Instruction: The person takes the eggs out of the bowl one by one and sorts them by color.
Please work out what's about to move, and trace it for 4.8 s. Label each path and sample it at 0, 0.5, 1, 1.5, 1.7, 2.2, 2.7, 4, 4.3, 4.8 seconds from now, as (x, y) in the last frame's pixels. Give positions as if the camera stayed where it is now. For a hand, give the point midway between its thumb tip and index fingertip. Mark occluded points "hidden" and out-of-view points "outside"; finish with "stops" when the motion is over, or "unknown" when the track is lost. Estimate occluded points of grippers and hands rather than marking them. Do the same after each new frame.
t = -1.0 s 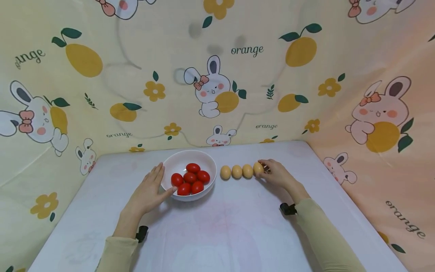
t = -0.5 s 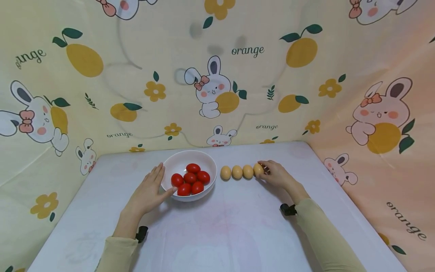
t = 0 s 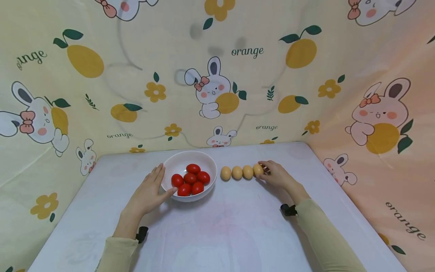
right hand: (261, 169) (262, 167) (249, 161) (229, 159) (219, 159) (202, 164) (196, 167) (194, 173) (193, 171) (194, 168)

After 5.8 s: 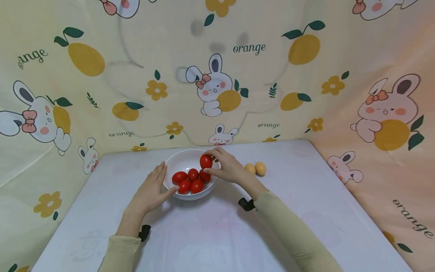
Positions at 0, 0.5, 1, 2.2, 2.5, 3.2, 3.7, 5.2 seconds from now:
red egg: (206, 161) (220, 164) (230, 175) (230, 190) stops
right hand: (208, 163) (223, 165) (233, 176) (232, 191) (233, 191) (232, 184) (222, 172) (205, 175)

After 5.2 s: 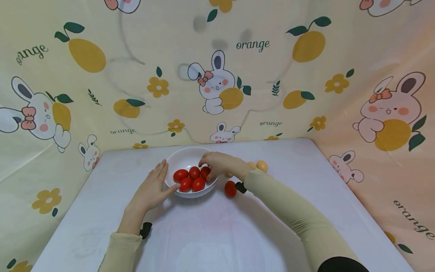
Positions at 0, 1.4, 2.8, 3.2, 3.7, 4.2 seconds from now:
red egg: (205, 172) (204, 170) (226, 164) (238, 170) (245, 182) (245, 188)
right hand: (207, 174) (206, 173) (228, 165) (241, 170) (248, 182) (246, 189)

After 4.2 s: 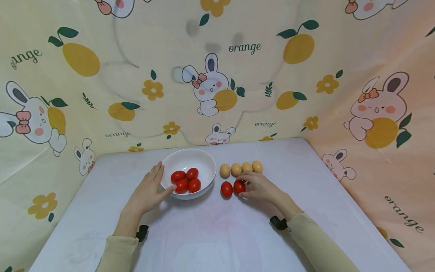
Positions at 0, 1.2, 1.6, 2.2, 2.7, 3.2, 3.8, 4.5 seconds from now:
right hand: (242, 189) (239, 187) (234, 178) (216, 172) (202, 171) (196, 173) (193, 173) (192, 173)

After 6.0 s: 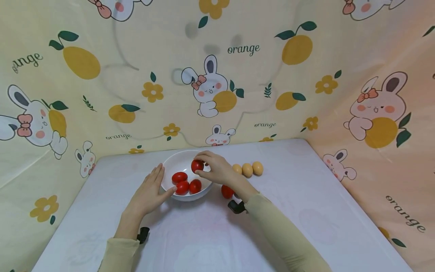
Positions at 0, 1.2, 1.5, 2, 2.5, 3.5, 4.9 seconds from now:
red egg: (197, 166) (240, 171) (248, 175) (253, 184) stops
right hand: (199, 167) (241, 171) (249, 175) (254, 184) (254, 186) (248, 178) (204, 176)

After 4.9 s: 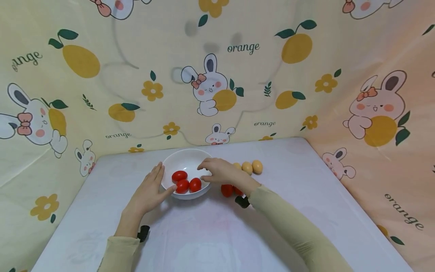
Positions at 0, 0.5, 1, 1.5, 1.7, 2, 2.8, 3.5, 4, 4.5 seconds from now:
red egg: (195, 185) (195, 185) (194, 185) (194, 185) (194, 184) (194, 181) (197, 169) (217, 166) (235, 168) (251, 171)
right hand: (204, 174) (198, 180) (195, 184) (195, 184) (195, 184) (194, 182) (198, 170) (220, 165) (237, 168) (253, 171)

